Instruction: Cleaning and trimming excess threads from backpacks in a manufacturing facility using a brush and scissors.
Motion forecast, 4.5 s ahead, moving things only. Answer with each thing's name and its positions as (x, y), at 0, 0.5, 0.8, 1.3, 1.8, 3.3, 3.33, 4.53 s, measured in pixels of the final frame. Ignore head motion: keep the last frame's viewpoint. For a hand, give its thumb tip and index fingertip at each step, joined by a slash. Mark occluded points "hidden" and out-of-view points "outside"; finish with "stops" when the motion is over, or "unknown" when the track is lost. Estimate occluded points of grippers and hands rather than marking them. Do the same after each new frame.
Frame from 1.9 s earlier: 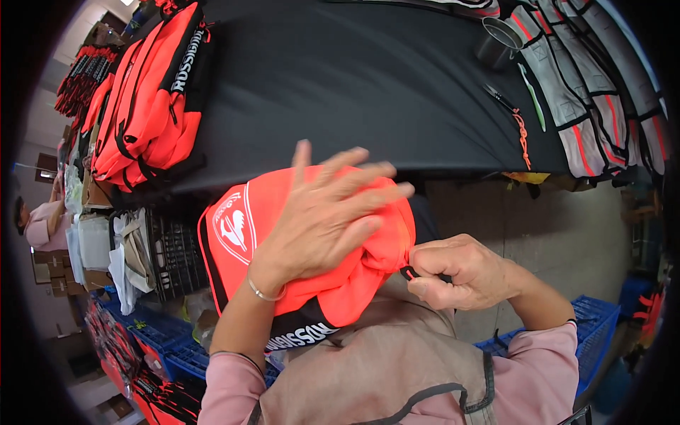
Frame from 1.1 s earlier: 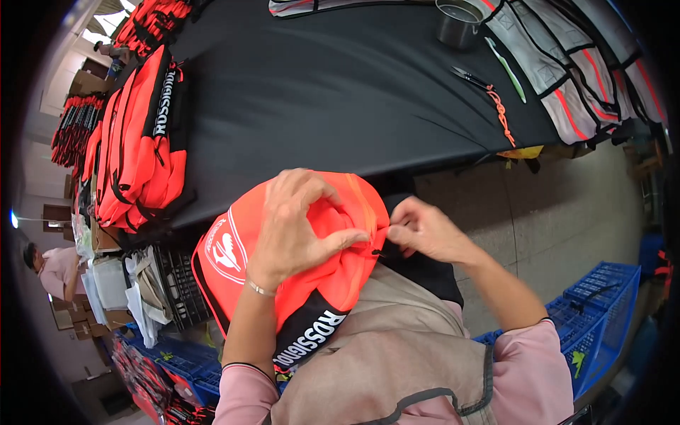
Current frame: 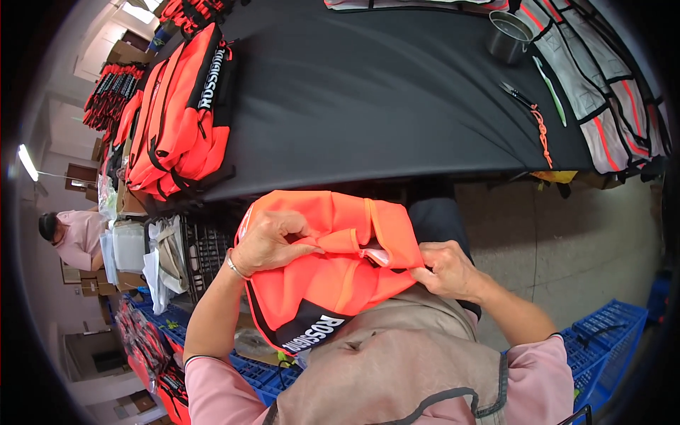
neon orange Rossignol backpack: (324, 268) (325, 263) (326, 271) (321, 254) (327, 281) (325, 241) (328, 241) (342, 206)
left hand: (317, 248)/(309, 239) (329, 234)/(348, 200) (373, 258)/(385, 205) (237, 265)/(228, 253) (314, 415)/(327, 391) (347, 198)/(344, 185) (342, 194)/(338, 184) (375, 112)/(358, 103)
right hand: (414, 269)/(414, 265) (403, 237)/(403, 198) (398, 246)/(400, 231) (450, 277)/(456, 267) (379, 224)/(378, 219) (383, 109)/(396, 101) (392, 115)/(402, 105) (408, 125)/(412, 121)

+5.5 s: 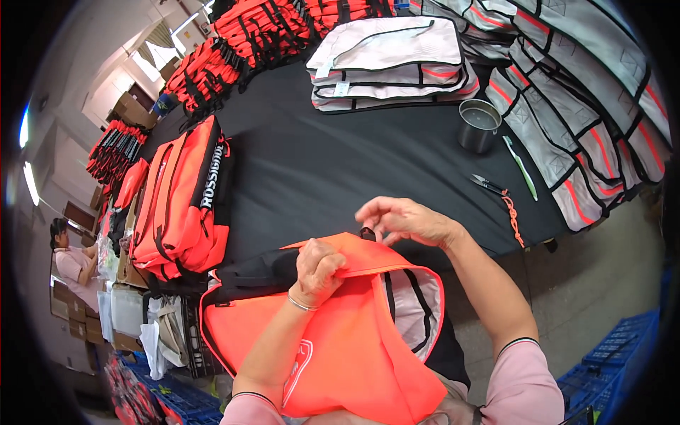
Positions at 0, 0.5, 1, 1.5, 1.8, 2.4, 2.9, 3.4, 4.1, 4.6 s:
neon orange Rossignol backpack: (324, 329) (321, 322) (331, 318) (333, 305) (344, 305) (339, 321) (346, 325) (344, 315) (344, 319) (341, 320)
left hand: (340, 260)/(341, 259) (337, 242)/(348, 216) (366, 243)/(380, 231) (343, 191)/(349, 183) (383, 240)/(410, 215) (402, 292)/(402, 287) (397, 341)/(388, 311) (400, 274)/(396, 277) (397, 323)/(397, 325) (387, 335)/(392, 335)
right hand: (378, 220)/(363, 227) (365, 207)/(379, 212) (340, 206)/(363, 223) (373, 160)/(382, 164) (396, 329)/(397, 313) (394, 334)/(400, 326) (408, 344)/(403, 335) (418, 301)/(425, 296) (434, 289)/(415, 307) (398, 312)/(418, 331)

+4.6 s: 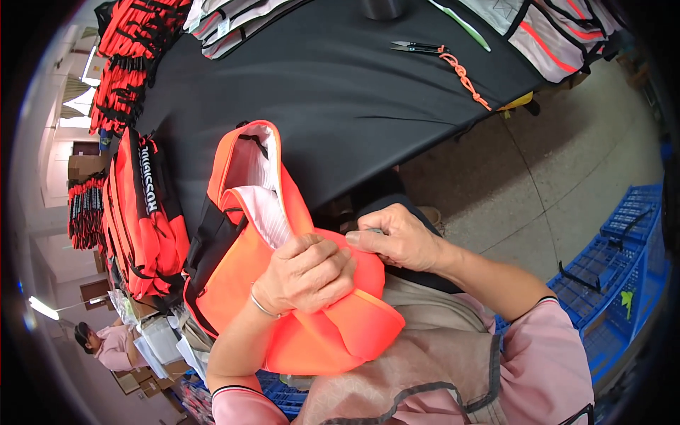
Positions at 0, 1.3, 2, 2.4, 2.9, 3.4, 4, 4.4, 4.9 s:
neon orange Rossignol backpack: (285, 271) (294, 235) (254, 270) (271, 267) (273, 267) (255, 247) (266, 261) (263, 276) (269, 299)
left hand: (344, 270)/(348, 269) (303, 143)/(292, 101) (300, 281)/(286, 272) (328, 313)/(334, 270) (254, 188)/(244, 170) (226, 99)/(205, 123) (226, 118)/(256, 132) (181, 157)/(225, 188) (287, 260)/(273, 230)
right hand: (348, 238)/(384, 252) (423, 148)/(402, 174) (277, 208)/(311, 226) (246, 222)/(293, 244) (347, 173)/(373, 221) (339, 102)/(347, 123) (227, 124)/(262, 125) (254, 105)/(285, 105) (202, 161)/(257, 162)

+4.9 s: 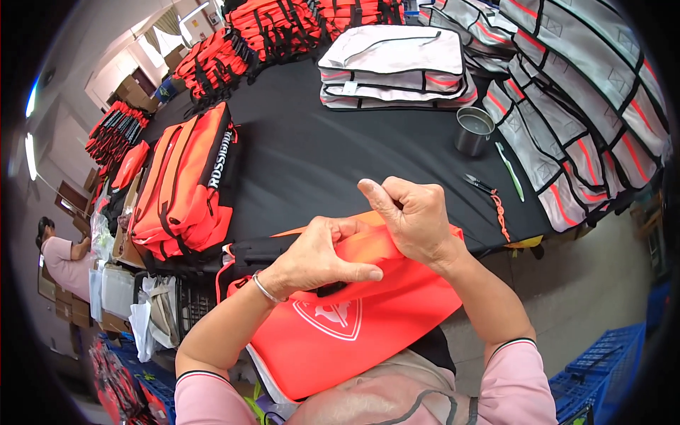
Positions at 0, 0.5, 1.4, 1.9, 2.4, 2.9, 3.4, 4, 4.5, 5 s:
neon orange Rossignol backpack: (345, 303) (352, 303) (330, 269) (358, 248) (348, 258) (342, 274) (318, 270) (262, 313) (286, 271) (320, 345)
left hand: (381, 279)/(368, 258) (379, 281)/(387, 251) (301, 133)/(304, 162) (234, 153)/(242, 150) (305, 332)/(308, 304) (332, 376)/(331, 354) (331, 328)/(332, 308) (214, 224)/(195, 250) (246, 259)/(241, 217) (275, 324)/(277, 297)
right hand: (362, 188)/(388, 211) (351, 196)/(370, 215) (389, 228)/(409, 191) (424, 120)/(428, 109) (381, 239)/(381, 225) (362, 385)/(370, 369) (380, 351)/(372, 324) (371, 149)/(361, 157) (436, 94)/(456, 71) (308, 348)/(273, 276)

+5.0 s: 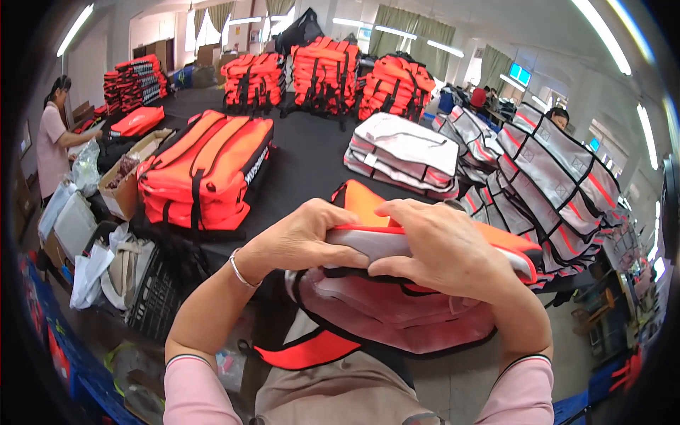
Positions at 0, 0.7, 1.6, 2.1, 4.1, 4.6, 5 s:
neon orange Rossignol backpack: (393, 276) (379, 277) (373, 223) (364, 222) (339, 282) (343, 260) (355, 259)
left hand: (363, 261)/(359, 249) (355, 257)/(359, 237) (353, 183)/(347, 196) (317, 170)/(336, 129) (384, 289)/(393, 268) (373, 200)/(386, 169) (375, 219)/(396, 200)
right hand: (389, 274)/(387, 223) (382, 270)/(381, 245) (412, 172)/(423, 177) (416, 166)/(427, 173) (391, 216)/(391, 209) (399, 206)/(396, 182) (410, 232)/(413, 213)

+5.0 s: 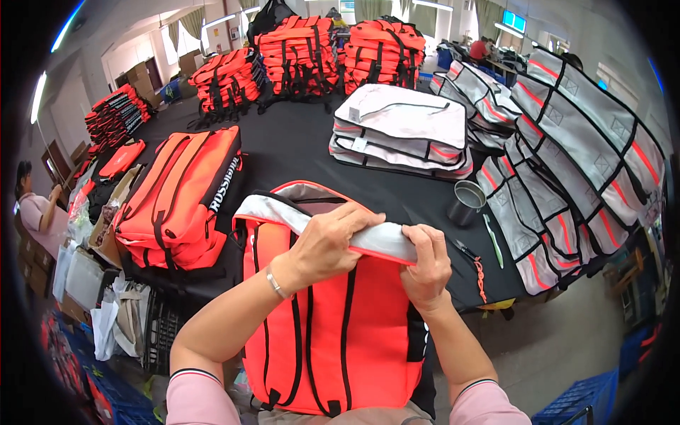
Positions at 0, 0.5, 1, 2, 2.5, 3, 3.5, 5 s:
neon orange Rossignol backpack: (331, 303) (317, 313) (349, 315) (345, 299) (338, 289) (307, 306) (282, 332) (336, 303)
left hand: (354, 245)/(378, 218) (342, 382)/(318, 378) (356, 306)/(350, 293) (283, 231)/(299, 197) (264, 211)/(265, 193) (261, 222)/(260, 205) (256, 288)/(276, 299) (267, 243)/(252, 229)
right hand: (407, 250)/(405, 231) (372, 392)/(373, 389) (366, 247)/(379, 255) (419, 212)/(409, 211) (422, 173)/(425, 162) (281, 213)/(266, 190) (264, 289)/(282, 301) (376, 232)/(383, 206)

